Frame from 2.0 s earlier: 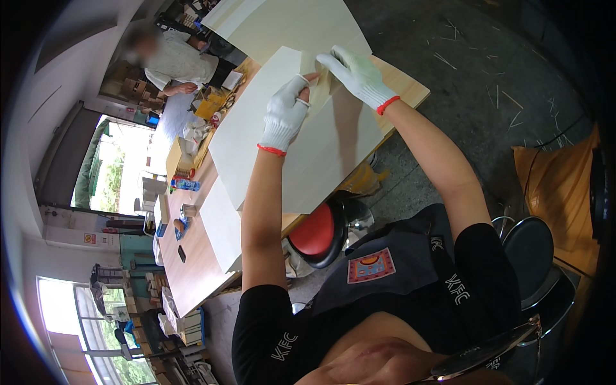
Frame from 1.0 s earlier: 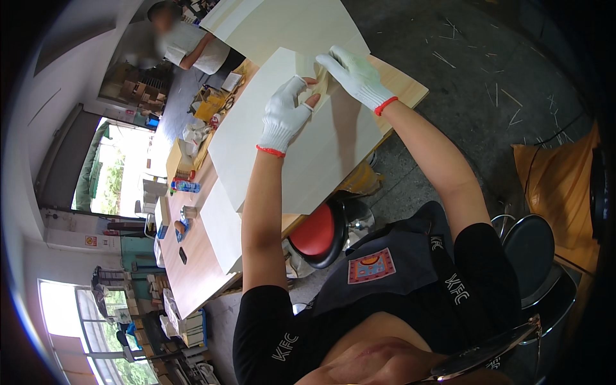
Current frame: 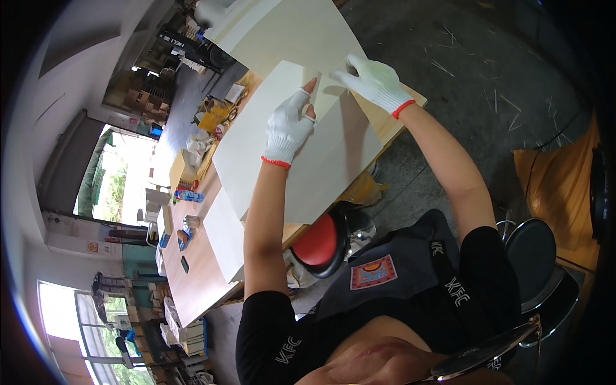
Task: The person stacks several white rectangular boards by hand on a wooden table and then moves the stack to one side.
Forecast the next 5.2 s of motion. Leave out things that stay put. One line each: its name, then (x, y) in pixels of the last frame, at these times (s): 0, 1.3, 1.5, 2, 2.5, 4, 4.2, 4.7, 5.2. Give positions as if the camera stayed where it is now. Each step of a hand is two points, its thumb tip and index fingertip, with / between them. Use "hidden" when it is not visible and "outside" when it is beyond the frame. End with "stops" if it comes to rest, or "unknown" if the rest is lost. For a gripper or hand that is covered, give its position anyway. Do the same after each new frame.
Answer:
bundle of white sheets: (268, 128) (268, 128) (268, 128) (267, 130) (258, 102) (187, 240) (202, 244) (224, 242) (229, 240)
left hand: (308, 107)/(312, 87) (314, 108)/(314, 95) (321, 111)/(314, 96) (312, 118)/(317, 92) (266, 113)/(255, 98) (173, 245)/(155, 239) (192, 263)/(179, 258) (239, 278)/(232, 270) (237, 278)/(234, 268)
right hand: (333, 76)/(351, 80) (324, 74)/(329, 76) (325, 74)/(330, 76) (328, 78)/(336, 73) (293, 158)/(282, 121) (202, 232)/(184, 219) (203, 220)/(198, 203) (255, 245)/(258, 231) (273, 242)/(274, 239)

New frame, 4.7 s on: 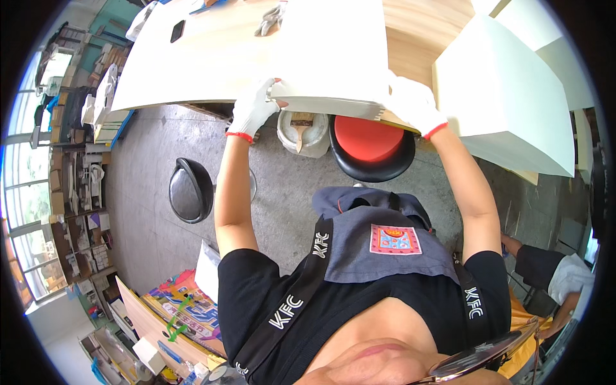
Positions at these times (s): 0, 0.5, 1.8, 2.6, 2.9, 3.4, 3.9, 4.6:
bundle of white sheets: (333, 48) (334, 50) (332, 47) (387, 52) stops
bundle of white sheets: (502, 82) (502, 82) (502, 82) (502, 82) (510, 64) stops
left hand: (281, 100)/(278, 82) (270, 96)/(278, 81) (268, 97)/(270, 76) (545, 118)/(552, 114) (549, 128)/(556, 127) (554, 140)/(559, 131) (554, 140)/(563, 130) (553, 140)/(558, 132)
right hand: (373, 94)/(380, 83) (381, 109)/(379, 106) (372, 120)/(371, 98) (563, 149)/(562, 153) (570, 140)/(569, 146) (576, 148)/(566, 134) stops

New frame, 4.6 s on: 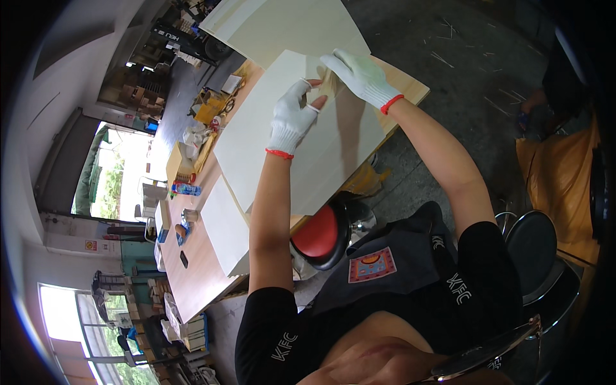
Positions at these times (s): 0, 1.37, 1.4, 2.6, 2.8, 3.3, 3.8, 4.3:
left hand: (319, 98)/(317, 83) (325, 101)/(318, 86) (324, 100)/(318, 86) (316, 96)/(318, 82) (306, 94)/(310, 80) (310, 94)/(315, 84) (323, 100)/(317, 83) (324, 101)/(318, 87)
right hand: (328, 62)/(327, 59) (326, 62)/(336, 66) (326, 62)/(336, 66) (322, 64)/(336, 71) (330, 72)/(350, 71) (324, 62)/(333, 68) stops

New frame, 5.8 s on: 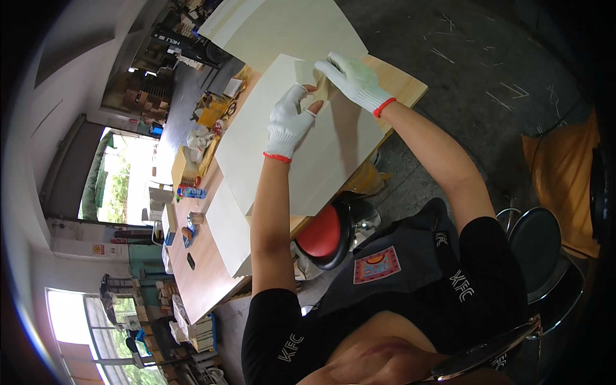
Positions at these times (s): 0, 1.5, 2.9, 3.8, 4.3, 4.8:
left hand: (318, 104)/(311, 90) (311, 96)/(314, 85) (319, 104)/(312, 88) (316, 103)/(312, 89) (319, 104)/(313, 90) (310, 100)/(305, 75)
right hand: (318, 65)/(334, 72) (315, 74)/(325, 70) (321, 66)/(324, 66) (321, 65)/(329, 71) (320, 66)/(329, 72) (328, 113)/(325, 91)

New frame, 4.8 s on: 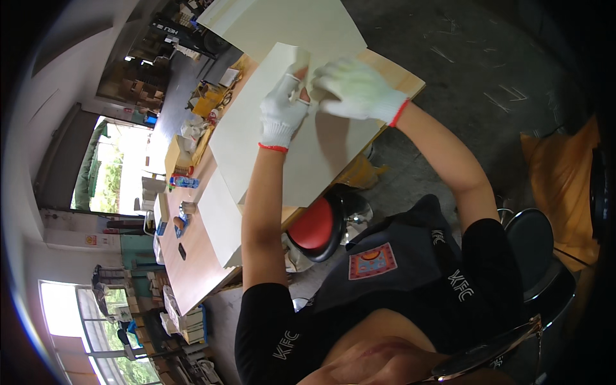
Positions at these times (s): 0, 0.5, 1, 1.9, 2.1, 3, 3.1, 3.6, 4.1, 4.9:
bundle of white sheets: (260, 113) (238, 76) (162, 198) (182, 200) (183, 199) (183, 238) (191, 235) (224, 218) stops
left hand: (307, 91)/(303, 66) (255, 96)/(243, 87) (150, 212)/(147, 202) (165, 223)/(165, 211) (166, 223)/(167, 212) (166, 245)/(150, 245) (177, 248)/(164, 247) (236, 255)/(230, 247) (233, 262)/(228, 255) (234, 261)/(230, 253)
right hand: (325, 104)/(322, 82) (331, 115)/(312, 89) (255, 208)/(233, 173) (268, 200)/(241, 165) (270, 199)/(242, 164) (190, 218)/(180, 206) (196, 212)/(190, 200) (250, 232)/(250, 217) (258, 231)/(259, 225) (260, 231)/(256, 224)

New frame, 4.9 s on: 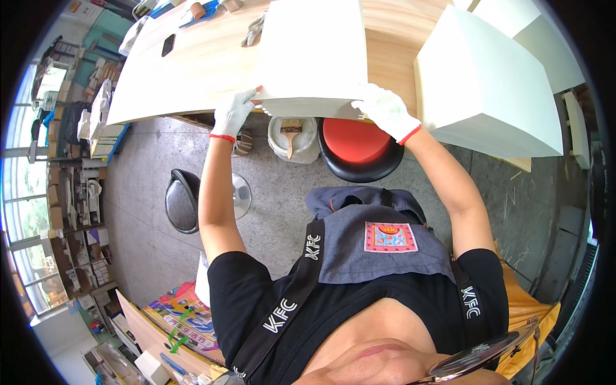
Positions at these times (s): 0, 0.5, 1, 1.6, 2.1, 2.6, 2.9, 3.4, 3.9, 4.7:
bundle of white sheets: (315, 50) (317, 50) (405, 70) stops
left hand: (256, 101)/(259, 88) (258, 104)/(257, 89) (424, 53)/(439, 33) (530, 104)/(534, 102) (537, 112)/(541, 109) (538, 119)/(544, 109) (536, 123)/(540, 114) (540, 121)/(547, 114) stops
right hand: (356, 106)/(353, 92) (364, 111)/(356, 98) (517, 141)/(524, 126) (551, 127)/(553, 132) (562, 123)/(549, 124) stops

